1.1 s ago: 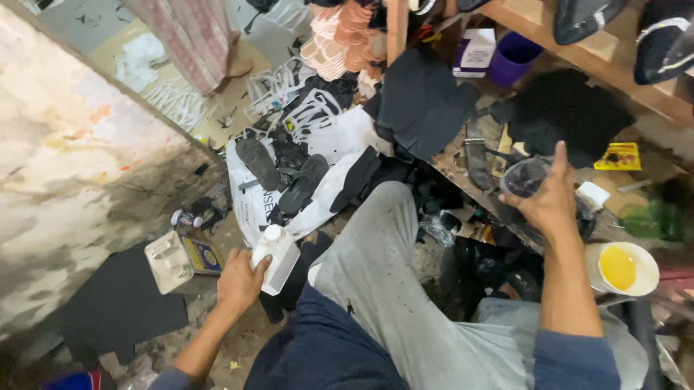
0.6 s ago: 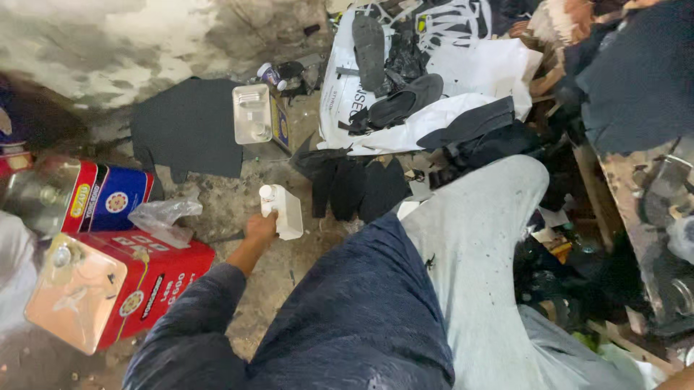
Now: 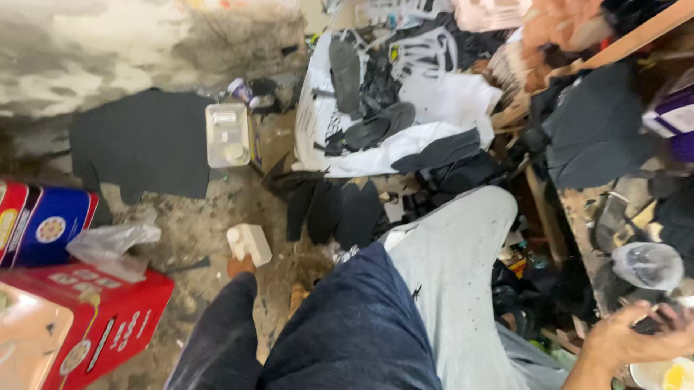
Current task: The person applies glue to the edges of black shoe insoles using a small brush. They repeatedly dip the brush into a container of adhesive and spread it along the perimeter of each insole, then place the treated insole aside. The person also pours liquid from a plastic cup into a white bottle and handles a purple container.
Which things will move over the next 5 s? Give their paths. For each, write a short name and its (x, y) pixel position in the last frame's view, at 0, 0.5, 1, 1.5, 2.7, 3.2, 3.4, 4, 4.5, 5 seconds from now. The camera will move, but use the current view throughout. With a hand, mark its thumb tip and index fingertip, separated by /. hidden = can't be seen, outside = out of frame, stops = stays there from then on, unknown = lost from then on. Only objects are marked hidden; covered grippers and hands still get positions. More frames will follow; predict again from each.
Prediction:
left hand: (251, 235)/(237, 240) (298, 225)/(285, 209) (487, 254)/(505, 239) outside outside (688, 271)/outside (693, 257)/outside (687, 246)/outside (686, 263)/outside (677, 260)/outside
right hand: (645, 311)/(677, 315) (647, 314)/outside (682, 318)/outside (672, 324)/(651, 268) (673, 322)/(634, 258) (659, 313)/(613, 250) (655, 313)/(619, 256) (648, 310)/(614, 256) (677, 321)/(640, 257) (661, 316)/(624, 259)

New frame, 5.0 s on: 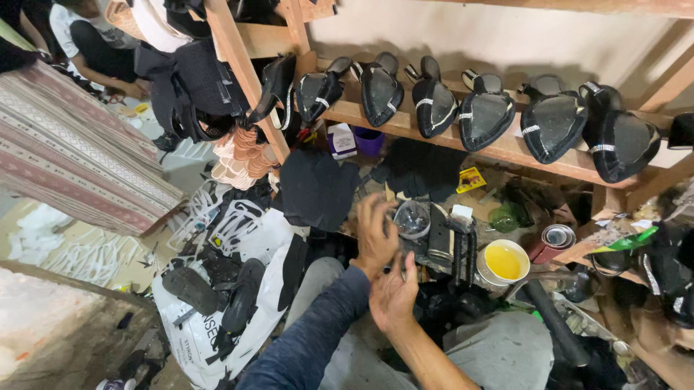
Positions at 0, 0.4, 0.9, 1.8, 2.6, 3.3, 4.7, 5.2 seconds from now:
purple plastic mug: (369, 142) (369, 142) (369, 142) (383, 148) (220, 185) outside outside hidden
left hand: (386, 218)/(390, 202) (376, 194)/(375, 176) (386, 148)/(356, 122) (399, 147)/(371, 119) (239, 189)/(180, 175) (22, 147)/outside outside unknown
right hand: (416, 252)/(387, 237) (423, 250)/(405, 237) (441, 242)/(440, 225) (440, 239)/(442, 221) (437, 236)/(439, 218) (439, 229)/(433, 214) (437, 232)/(425, 215) (437, 235)/(426, 218)

